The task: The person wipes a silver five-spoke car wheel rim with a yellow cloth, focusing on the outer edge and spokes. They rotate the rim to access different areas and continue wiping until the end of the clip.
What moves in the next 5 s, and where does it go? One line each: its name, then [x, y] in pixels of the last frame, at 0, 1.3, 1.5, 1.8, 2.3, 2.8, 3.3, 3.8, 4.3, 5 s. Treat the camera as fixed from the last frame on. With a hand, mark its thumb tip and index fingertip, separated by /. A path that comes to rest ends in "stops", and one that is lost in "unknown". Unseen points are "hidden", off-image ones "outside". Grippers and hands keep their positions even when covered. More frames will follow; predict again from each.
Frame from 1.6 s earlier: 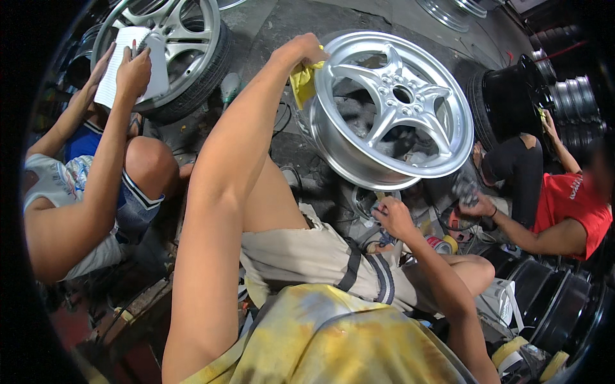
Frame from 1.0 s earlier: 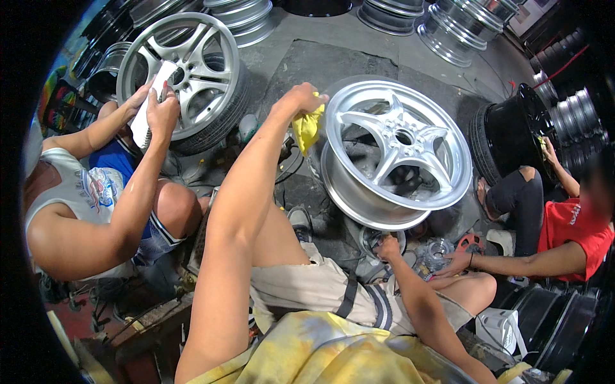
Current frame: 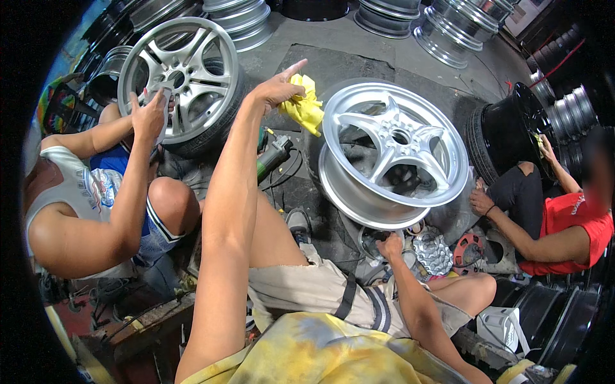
yellow cloth: [304, 106] [376, 221] [400, 230] [423, 258] [387, 235] [257, 110] [272, 110] [275, 111] [288, 113] [280, 89]
left hand: [304, 95]/[306, 64] [354, 135]/[343, 151] [237, 65]/[243, 83] [254, 94]/[244, 104] [320, 117]/[321, 111] [267, 81]/[278, 73] [286, 78]/[295, 75] [288, 83]/[296, 83] [303, 88]/[313, 85] [283, 58]/[294, 51]
right hand: [378, 241]/[389, 237] [395, 231]/[377, 234] [436, 246]/[424, 242] [435, 251]/[429, 257] [383, 235]/[393, 218] [368, 261]/[371, 254] [388, 245]/[393, 242] [382, 234]/[391, 226] [394, 236]/[394, 231] [386, 238]/[388, 235]

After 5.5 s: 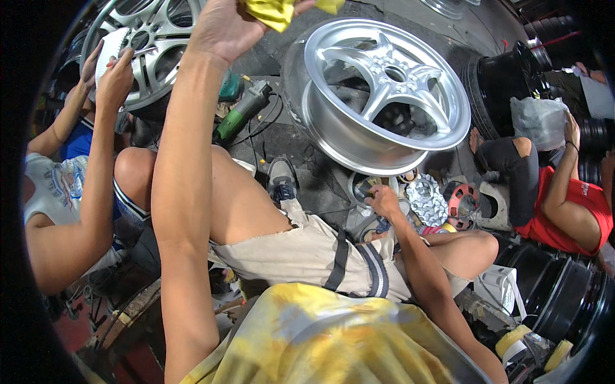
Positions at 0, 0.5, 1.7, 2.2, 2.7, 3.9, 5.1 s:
silver five-spoke wheel rim: [386, 87] [386, 87] [386, 87] [386, 88] [379, 70] [380, 73] [385, 58]
yellow cloth: [273, 12] [275, 8] [380, 121] [282, 85] [300, 20] [296, 38] [304, 10]
small dark sandpaper piece: [373, 184] [375, 183] [418, 158] [464, 97] [465, 107] [461, 99] [458, 112]
left hand: outside outside [400, 98]/[377, 97] [310, 66]/[301, 76] [317, 25]/[303, 23] [315, 27]/[306, 34] [322, 2]/[309, 14]
right hand: [367, 200]/[370, 193] [372, 196]/[373, 191] [440, 156]/[427, 152] [472, 86]/[464, 89] [471, 93]/[463, 97] [469, 87]/[462, 89] [466, 98]/[457, 102]

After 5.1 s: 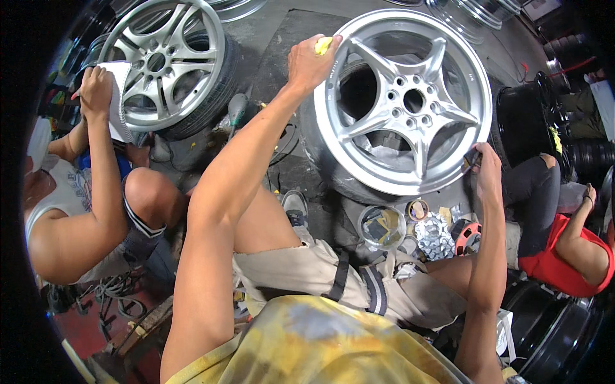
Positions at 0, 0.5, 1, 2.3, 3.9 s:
silver five-spoke wheel rim: [403, 104] [383, 138] [381, 140] [380, 140] [385, 137]
yellow cloth: [323, 45] [313, 69] [306, 77] [303, 76] [318, 67]
small dark sandpaper piece: [472, 158] [461, 191] [459, 183] [371, 226] [374, 211]
left hand: [341, 38]/[328, 48] [329, 63]/[314, 70] [322, 75]/[306, 82] [326, 80]/[304, 83] [335, 71]/[314, 72]
right hand: [481, 145]/[472, 149] [466, 174]/[461, 185] [470, 170]/[463, 173] [369, 244]/[362, 230] [373, 209]/[372, 202]

